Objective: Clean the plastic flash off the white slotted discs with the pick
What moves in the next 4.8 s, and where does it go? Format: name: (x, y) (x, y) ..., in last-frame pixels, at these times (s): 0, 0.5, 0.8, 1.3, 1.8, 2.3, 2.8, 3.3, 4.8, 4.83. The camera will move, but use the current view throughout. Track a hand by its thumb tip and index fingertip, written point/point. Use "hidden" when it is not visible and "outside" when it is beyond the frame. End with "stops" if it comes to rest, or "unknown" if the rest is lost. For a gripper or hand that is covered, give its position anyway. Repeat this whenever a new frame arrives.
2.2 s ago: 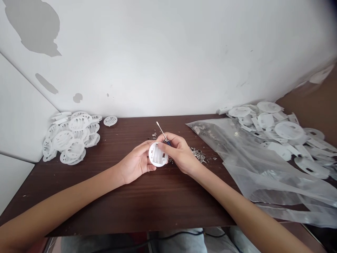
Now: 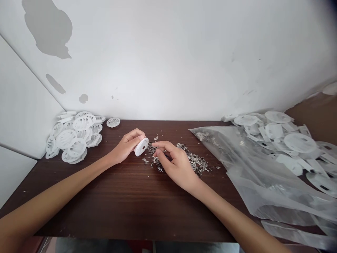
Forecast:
white slotted plastic disc: (142, 147) (143, 149) (145, 142) (148, 147) (138, 140) (139, 144) (140, 146) (140, 147) (142, 151) (142, 151)
thin metal pick with dark blue handle: (155, 148) (157, 150) (158, 146) (163, 147) (156, 143) (154, 148) (155, 148) (154, 148) (156, 151) (156, 151)
left hand: (144, 136)/(144, 141) (147, 138)/(146, 144) (146, 141)/(146, 136) (152, 153)/(151, 142) (141, 131)/(143, 135) (144, 137)/(143, 138) (147, 136)/(143, 141) (147, 137)/(143, 141) (147, 139)/(144, 146) (146, 140)/(144, 146)
right hand: (158, 151)/(151, 147) (159, 152)/(152, 150) (161, 150)/(155, 144) (161, 148)/(157, 145) (161, 148)/(156, 142) (157, 150)/(152, 146) (157, 150)/(151, 148) (157, 151)/(152, 148) (158, 153)/(153, 152) (158, 153)/(153, 152)

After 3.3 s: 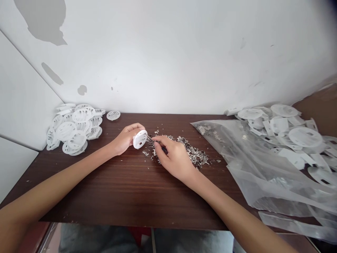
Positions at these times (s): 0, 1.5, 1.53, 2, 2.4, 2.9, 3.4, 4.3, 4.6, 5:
white slotted plastic disc: (140, 139) (142, 143) (142, 144) (142, 144) (141, 144) (140, 144) (139, 147) (139, 142) (142, 141) (153, 139)
left hand: (147, 129)/(143, 133) (146, 132)/(143, 138) (146, 132)/(143, 139) (147, 133)/(144, 139) (144, 127)/(144, 138) (142, 129)/(142, 140) (142, 133)/(141, 142) (141, 127)/(140, 138) (145, 125)/(143, 136) (150, 130)/(150, 132)
right hand: (157, 144)/(151, 141) (157, 146)/(153, 145) (157, 146)/(153, 145) (157, 146)/(153, 146) (157, 146)/(152, 146) (155, 147)/(151, 147) (153, 148)/(150, 150) (150, 148)/(149, 145) (151, 146)/(156, 147) (155, 143)/(158, 146)

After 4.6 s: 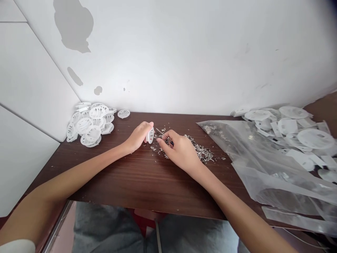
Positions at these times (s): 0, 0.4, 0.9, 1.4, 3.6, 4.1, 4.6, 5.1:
white slotted plastic disc: (151, 136) (162, 134) (160, 133) (162, 134) hidden hidden hidden hidden
white slotted plastic disc: hidden hidden hidden hidden hidden (260, 108) (237, 108) (157, 144)
thin metal pick with dark blue handle: (164, 136) (168, 136) (170, 131) (172, 133) (280, 108) (271, 103) (261, 97) (166, 137)
left hand: (153, 122)/(152, 132) (159, 125)/(158, 128) (156, 129)/(161, 129) (159, 130)/(161, 129) (115, 102)/(117, 101) (166, 143)/(172, 142) (150, 134)/(154, 131) (151, 141)/(155, 133)
right hand: (159, 141)/(163, 142) (163, 137)/(165, 140) (165, 131)/(162, 133) (166, 134)/(170, 142) (280, 107)/(264, 111) (254, 112)/(248, 110) (259, 96)/(244, 111) (160, 136)/(164, 144)

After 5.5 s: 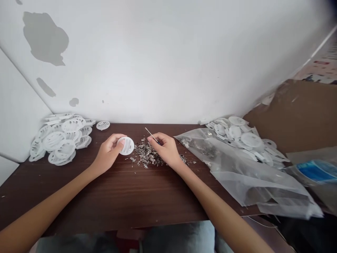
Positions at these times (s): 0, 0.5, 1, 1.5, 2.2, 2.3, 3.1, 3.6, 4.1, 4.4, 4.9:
white slotted plastic disc: (126, 145) (119, 140) (118, 141) (124, 141) (135, 147) (136, 147) (143, 157) stops
thin metal pick with dark blue handle: (154, 138) (153, 145) (154, 152) (158, 153) (156, 151) (156, 151) (147, 144) (148, 144) (148, 143) (147, 147) (147, 148)
left hand: (125, 140)/(126, 138) (119, 137)/(118, 132) (119, 138)/(118, 134) (122, 138)/(121, 136) (131, 143)/(134, 140) (133, 145)/(135, 139) (143, 162)/(144, 148) stops
right hand: (149, 138)/(148, 142) (151, 146)/(151, 150) (156, 155)/(151, 156) (154, 154)/(149, 156) (153, 153)/(152, 157) (153, 153)/(152, 157) (143, 147)/(143, 145) (144, 148)/(144, 147) (145, 146)/(145, 145) (145, 149)/(144, 149) (145, 149)/(143, 146)

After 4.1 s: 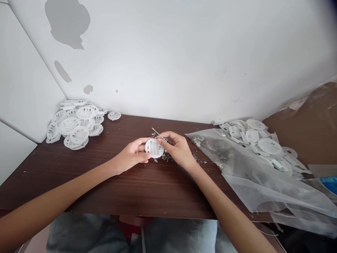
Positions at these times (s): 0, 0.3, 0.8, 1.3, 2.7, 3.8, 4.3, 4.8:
white slotted plastic disc: (154, 148) (154, 148) (153, 148) (153, 149) (152, 152) (148, 150) (149, 146) (142, 142)
thin metal pick with dark blue handle: (161, 136) (159, 140) (160, 141) (161, 137) (156, 138) (151, 140) (162, 145) (175, 141)
left hand: (155, 156)/(154, 140) (154, 155)/(154, 141) (155, 155)/(154, 140) (154, 154)/(155, 140) (151, 146)/(153, 143) (154, 151)/(150, 150) (144, 136)/(150, 141) (147, 143)/(145, 138)
right hand: (158, 139)/(157, 138) (157, 142)/(156, 142) (157, 142)/(155, 139) (159, 141)/(156, 142) (154, 149)/(158, 149) (149, 152)/(153, 152) (156, 151)/(157, 150) (159, 141)/(172, 153)

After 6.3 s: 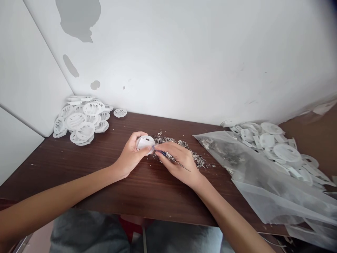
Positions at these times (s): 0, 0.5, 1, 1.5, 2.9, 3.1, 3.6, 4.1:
white slotted plastic disc: (146, 145) (148, 143) (146, 142) (147, 143) (150, 143) (146, 137) (139, 135) (144, 138)
thin metal pick with dark blue handle: (174, 160) (176, 157) (195, 142) (187, 148) (166, 147) (201, 140) (181, 140) (180, 139)
left hand: (155, 146)/(147, 137) (155, 144)/(148, 135) (154, 139)/(144, 135) (155, 141)/(149, 136) (156, 143)/(153, 137) (150, 136)/(147, 131) (147, 132)/(140, 129) (152, 138)/(146, 133)
right hand: (159, 154)/(153, 150) (162, 149)/(156, 150) (198, 124)/(184, 132) (203, 132)/(175, 141) (173, 144)/(159, 145) (200, 125)/(184, 128) (178, 140)/(174, 140) (176, 140)/(174, 142)

